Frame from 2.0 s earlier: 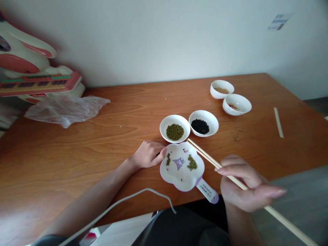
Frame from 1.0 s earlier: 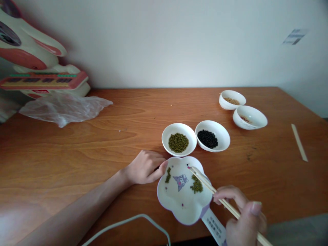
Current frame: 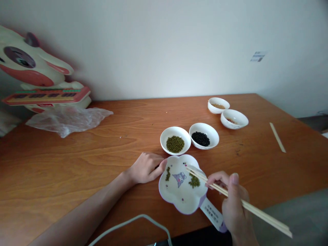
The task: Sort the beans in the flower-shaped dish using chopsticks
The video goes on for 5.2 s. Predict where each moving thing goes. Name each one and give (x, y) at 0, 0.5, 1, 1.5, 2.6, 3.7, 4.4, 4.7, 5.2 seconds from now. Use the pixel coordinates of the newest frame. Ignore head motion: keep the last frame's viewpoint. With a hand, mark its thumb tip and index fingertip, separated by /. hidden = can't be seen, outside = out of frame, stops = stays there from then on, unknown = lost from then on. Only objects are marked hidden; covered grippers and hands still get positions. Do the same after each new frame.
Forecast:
pair of wooden chopsticks: (229, 195) (225, 194) (224, 197) (223, 199) (236, 203) (228, 203) (236, 209) (231, 204) (226, 198)
right hand: (236, 178)/(209, 187) (232, 176)/(207, 183) (227, 181)/(205, 188) (226, 180)/(206, 190) (243, 185)/(211, 190) (223, 179)/(204, 187) (238, 186)/(209, 192) (226, 178)/(208, 187) (220, 175)/(204, 183)

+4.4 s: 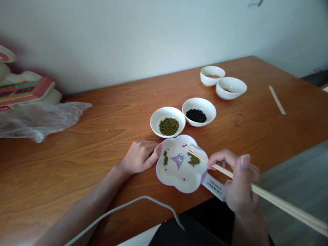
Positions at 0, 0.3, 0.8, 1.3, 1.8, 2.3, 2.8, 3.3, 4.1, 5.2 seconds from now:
pair of wooden chopsticks: (241, 181) (235, 177) (229, 172) (231, 174) (229, 175) (228, 175) (227, 175) (228, 176) (228, 176) (242, 182)
right hand: (243, 157)/(209, 169) (228, 151)/(208, 164) (220, 149)/(204, 160) (220, 149)/(205, 163) (214, 152)/(203, 164) (213, 152)/(203, 164) (212, 153)/(202, 163) (213, 153)/(203, 164) (212, 153)/(202, 164) (235, 158)/(213, 169)

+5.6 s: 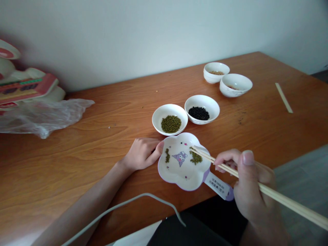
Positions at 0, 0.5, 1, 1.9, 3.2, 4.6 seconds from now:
pair of wooden chopsticks: (247, 180) (246, 179) (251, 180) (239, 173) (234, 168) (218, 172)
right hand: (244, 154)/(218, 167) (237, 154)/(214, 166) (258, 157)/(218, 170) (246, 149)/(210, 162) (291, 157)/(217, 161) (222, 150)/(192, 168)

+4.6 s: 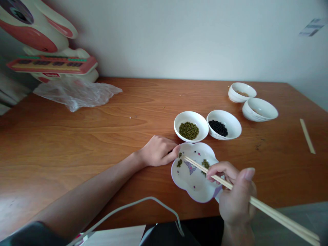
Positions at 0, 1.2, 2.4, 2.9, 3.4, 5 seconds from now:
pair of wooden chopsticks: (239, 192) (241, 203) (236, 197) (245, 199) (244, 197) (252, 196)
right hand: (249, 172)/(208, 179) (250, 183)/(210, 190) (242, 173)/(205, 183) (268, 184)/(216, 185) (258, 177)/(211, 183) (307, 194)/(226, 182)

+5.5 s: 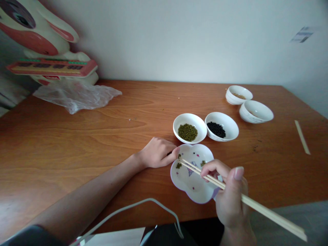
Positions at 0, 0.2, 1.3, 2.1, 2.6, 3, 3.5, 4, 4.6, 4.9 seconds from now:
pair of wooden chopsticks: (233, 192) (230, 189) (231, 190) (233, 192) (237, 193) (236, 191) (245, 197) (256, 184) (273, 210) (270, 207)
right hand: (238, 169)/(203, 181) (236, 167)/(202, 179) (238, 168)/(203, 179) (240, 169)/(205, 181) (243, 171)/(206, 182) (240, 167)/(206, 180) (280, 190)/(220, 188) outside/(234, 172) (296, 195)/(241, 193) (278, 181)/(235, 188)

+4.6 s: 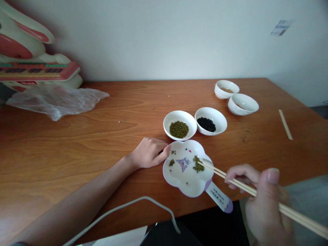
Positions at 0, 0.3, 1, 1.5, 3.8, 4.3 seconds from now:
pair of wooden chopsticks: (257, 195) (253, 192) (252, 190) (251, 168) (244, 177) (318, 149)
left hand: (171, 149)/(162, 157) (171, 149)/(162, 156) (171, 149)/(162, 156) (171, 149)/(162, 156) (162, 181)/(159, 161) (179, 198)/(161, 155)
right hand: (275, 179)/(231, 183) (258, 167)/(223, 178) (260, 166)/(221, 179) (320, 161)/(228, 155) (247, 164)/(237, 152) outside/(286, 145)

